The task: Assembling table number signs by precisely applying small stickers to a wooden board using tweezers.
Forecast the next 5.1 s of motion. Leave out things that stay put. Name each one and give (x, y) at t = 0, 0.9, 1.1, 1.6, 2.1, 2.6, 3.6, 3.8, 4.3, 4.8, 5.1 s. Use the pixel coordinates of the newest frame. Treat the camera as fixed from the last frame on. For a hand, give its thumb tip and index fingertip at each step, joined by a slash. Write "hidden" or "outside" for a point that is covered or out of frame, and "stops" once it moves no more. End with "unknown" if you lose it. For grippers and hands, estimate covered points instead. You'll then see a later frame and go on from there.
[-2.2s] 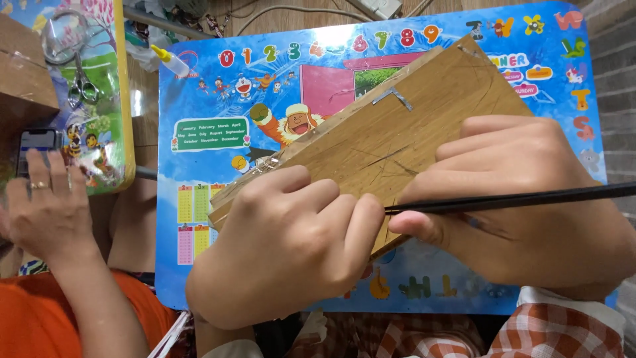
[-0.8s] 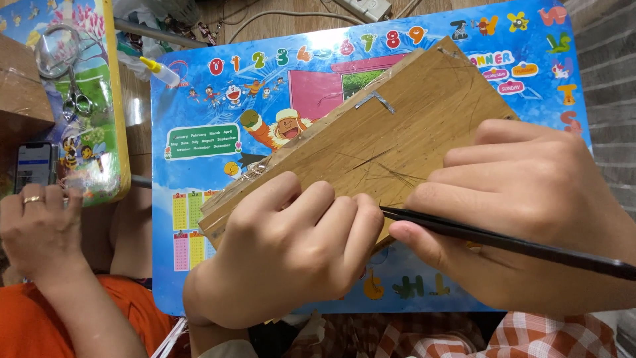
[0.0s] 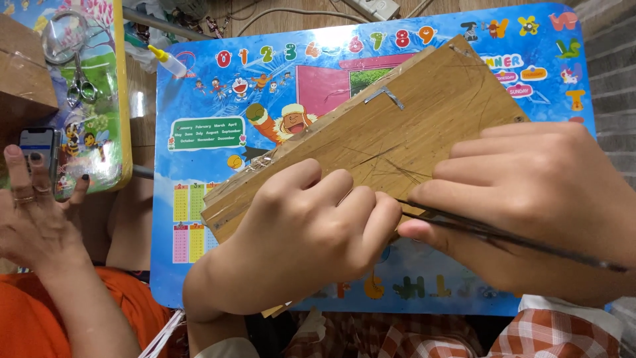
black tweezers: (509, 237) (498, 232) (501, 233) (520, 228) (529, 225) (533, 218) (530, 200) (530, 201) (511, 192) (497, 183) (483, 176)
left hand: (405, 207)/(348, 240) (413, 209)/(352, 236) (428, 221)/(352, 235) (411, 207)/(358, 225) (416, 229)/(382, 209) (416, 236)/(399, 194) (365, 188)/(337, 233) (366, 188)/(331, 238) (350, 184)/(326, 236) (348, 185)/(318, 242) (357, 175)/(366, 187)
right hand: (400, 226)/(427, 210) (402, 217)/(432, 207) (403, 217)/(429, 207) (422, 221)/(430, 200) (440, 226)/(446, 192) (461, 234)/(450, 190) (434, 202)/(443, 181) (430, 205)/(443, 182) (421, 195)/(435, 178) (415, 191)/(445, 182) (419, 174)/(449, 188)

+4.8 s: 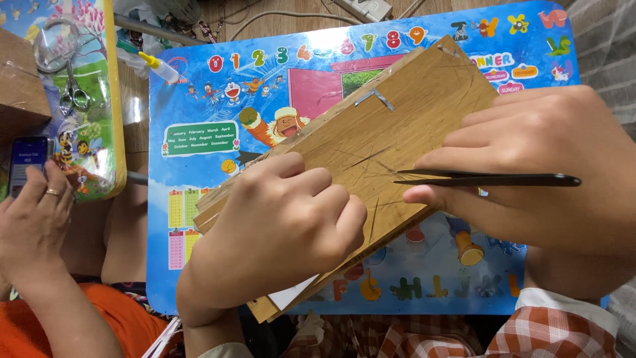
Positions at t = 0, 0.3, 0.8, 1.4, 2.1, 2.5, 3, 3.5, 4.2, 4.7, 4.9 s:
black tweezers: (487, 179) (474, 173) (461, 183) (441, 170) (419, 177) (421, 185) (456, 216) (483, 225) (490, 227) (489, 226) (486, 217)
left hand: (340, 185)/(310, 243) (348, 175)/(358, 186) (328, 174)/(317, 230) (342, 179)/(320, 228) (359, 176)/(323, 224) (366, 168)/(327, 209) (347, 158)/(328, 208) (342, 172)/(327, 226) (372, 181)/(334, 225) (353, 174)/(333, 228) (351, 174)/(332, 225)
right hand: (407, 189)/(436, 179) (410, 173)/(440, 185) (399, 200)/(451, 196) (387, 173)/(449, 190) (372, 168)/(445, 192) (375, 178)/(436, 194) (384, 200)/(456, 211) (390, 207)/(452, 213) (395, 207)/(453, 210) (389, 209)/(452, 212) (386, 203)/(473, 211)

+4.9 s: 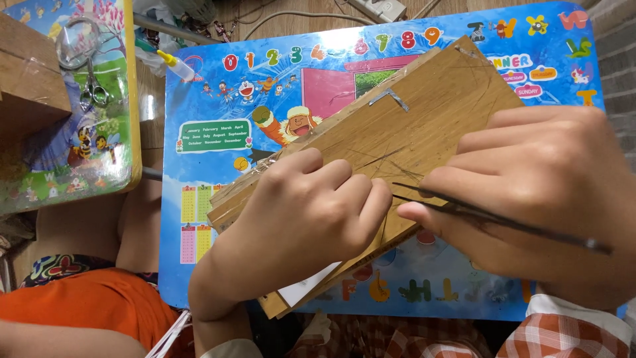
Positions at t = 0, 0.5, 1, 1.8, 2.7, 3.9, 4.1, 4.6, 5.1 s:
black tweezers: (500, 220) (512, 206) (477, 191) (450, 190) (440, 173) (487, 212) (490, 212) (486, 218) (499, 223)
left hand: (363, 174)/(342, 223) (356, 168)/(338, 220) (354, 162)/(335, 216) (338, 160)/(327, 215) (354, 164)/(333, 217) (356, 163)/(335, 218) (355, 162)/(336, 216) (356, 165)/(336, 216) (344, 167)/(330, 218)
right hand: (397, 203)/(486, 214) (400, 190)/(473, 203) (402, 179)/(469, 195) (392, 182)/(461, 196) (395, 169)/(455, 191) (391, 196)/(455, 201) (393, 198)/(466, 202) (402, 192)/(481, 211) (411, 196)/(485, 209)

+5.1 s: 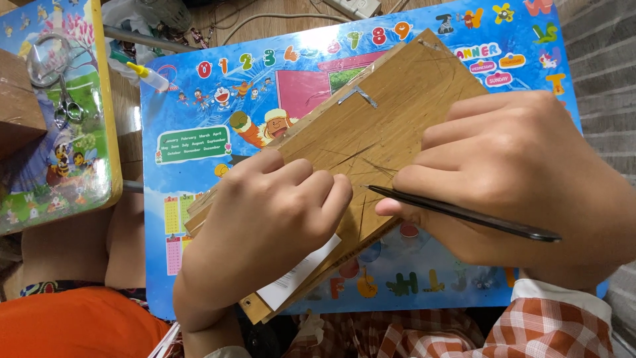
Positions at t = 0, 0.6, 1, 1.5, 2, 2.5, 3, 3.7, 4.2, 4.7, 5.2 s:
black tweezers: (464, 214) (492, 219) (494, 214) (475, 216) (469, 226) (431, 223) (404, 208) (406, 194) (413, 192) (402, 184) (406, 180)
left hand: (315, 168)/(304, 221) (315, 168)/(305, 220) (316, 163)/(310, 214) (307, 151)/(305, 210) (293, 150)/(297, 202) (276, 162)/(291, 201) (270, 157)/(279, 207) (276, 156)/(278, 210) stops
right hand: (378, 193)/(451, 201) (385, 203)/(464, 202) (389, 198)/(454, 201) (381, 199)/(456, 204) (377, 209)/(458, 211) (363, 212)/(427, 220) (347, 211)/(415, 220) (347, 194)/(413, 198) (343, 194)/(411, 193) (346, 185)/(413, 194) (348, 185)/(413, 197)

